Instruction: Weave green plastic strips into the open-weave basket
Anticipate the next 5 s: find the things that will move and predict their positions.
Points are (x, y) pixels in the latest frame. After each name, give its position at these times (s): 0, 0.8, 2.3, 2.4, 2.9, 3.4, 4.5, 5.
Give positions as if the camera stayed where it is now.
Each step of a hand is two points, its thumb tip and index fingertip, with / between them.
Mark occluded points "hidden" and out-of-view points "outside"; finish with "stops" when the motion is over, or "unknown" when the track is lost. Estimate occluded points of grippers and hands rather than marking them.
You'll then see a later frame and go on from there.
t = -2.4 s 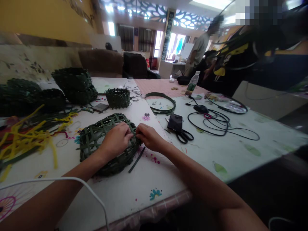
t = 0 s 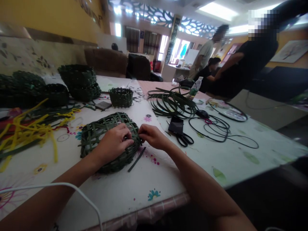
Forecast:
left hand: (133, 140)/(130, 142) (134, 139)/(131, 142) (136, 141)/(134, 143) (136, 140)/(133, 143) (135, 139)/(132, 142) (136, 139)/(134, 143) (135, 143)/(134, 144) (135, 140)/(136, 145)

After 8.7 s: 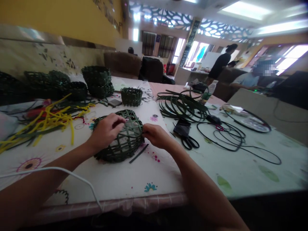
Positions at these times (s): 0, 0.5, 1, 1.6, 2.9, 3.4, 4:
left hand: (125, 124)/(127, 124) (108, 131)/(111, 128) (96, 125)/(99, 126) (95, 126)/(98, 129) (94, 129)/(93, 131) (132, 135)/(133, 135) (135, 137)/(129, 138)
right hand: (144, 135)/(147, 136) (137, 141)/(142, 144) (134, 138)/(136, 142) (131, 138)/(129, 141) (138, 139)/(139, 141) (140, 133)/(138, 132) (139, 133)/(138, 133)

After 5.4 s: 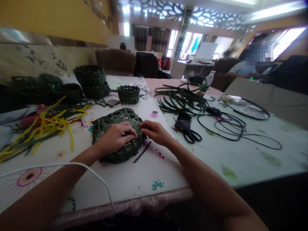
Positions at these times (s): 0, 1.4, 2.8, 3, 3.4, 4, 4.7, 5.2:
large green open-weave basket: (119, 135) (120, 135) (86, 132) (86, 133) (86, 134) (85, 134) (85, 134) (93, 129)
left hand: (136, 137)/(137, 138) (95, 122)/(96, 116) (76, 124)/(71, 103) (78, 126)/(74, 108) (80, 126)/(74, 109) (78, 128)/(74, 111) (78, 126)/(72, 114) (69, 120)/(67, 106)
right hand: (141, 131)/(140, 131) (144, 129)/(143, 129) (85, 126)/(89, 129) (87, 127)/(93, 131) (88, 129)/(94, 132) (92, 130)/(96, 134) (84, 135)/(91, 141) (124, 109)/(128, 101)

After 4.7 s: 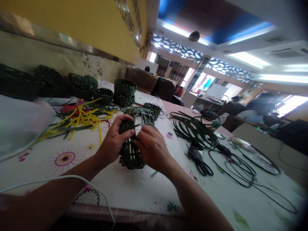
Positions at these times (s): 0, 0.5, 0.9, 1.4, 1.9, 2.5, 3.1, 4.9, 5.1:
large green open-weave basket: (136, 138) (133, 135) (136, 134) (142, 133) (142, 134) (143, 139) (138, 149) (143, 151) (142, 153)
left hand: (134, 130)/(130, 119) (122, 122)/(120, 111) (122, 120)/(120, 112) (132, 132)/(124, 112) (134, 133)/(124, 112) (131, 127)/(128, 117) (130, 125)/(128, 121) (133, 126)/(132, 124) (135, 128)/(131, 125)
right hand: (135, 138)/(139, 145) (159, 126)/(160, 119) (155, 134)/(158, 126) (163, 137)/(167, 127) (163, 137)/(167, 127) (166, 134)/(165, 130) (163, 134)/(162, 133) unknown

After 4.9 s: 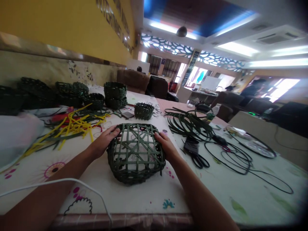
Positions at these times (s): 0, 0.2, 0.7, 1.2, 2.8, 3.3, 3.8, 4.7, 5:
large green open-weave basket: (136, 152) (136, 154) (134, 153) (134, 152) (137, 151) (137, 151) (138, 147) (136, 145) (135, 146)
left hand: (122, 129)/(122, 126) (124, 131)/(121, 127) (117, 157)/(122, 126) (113, 166)/(125, 136) unknown

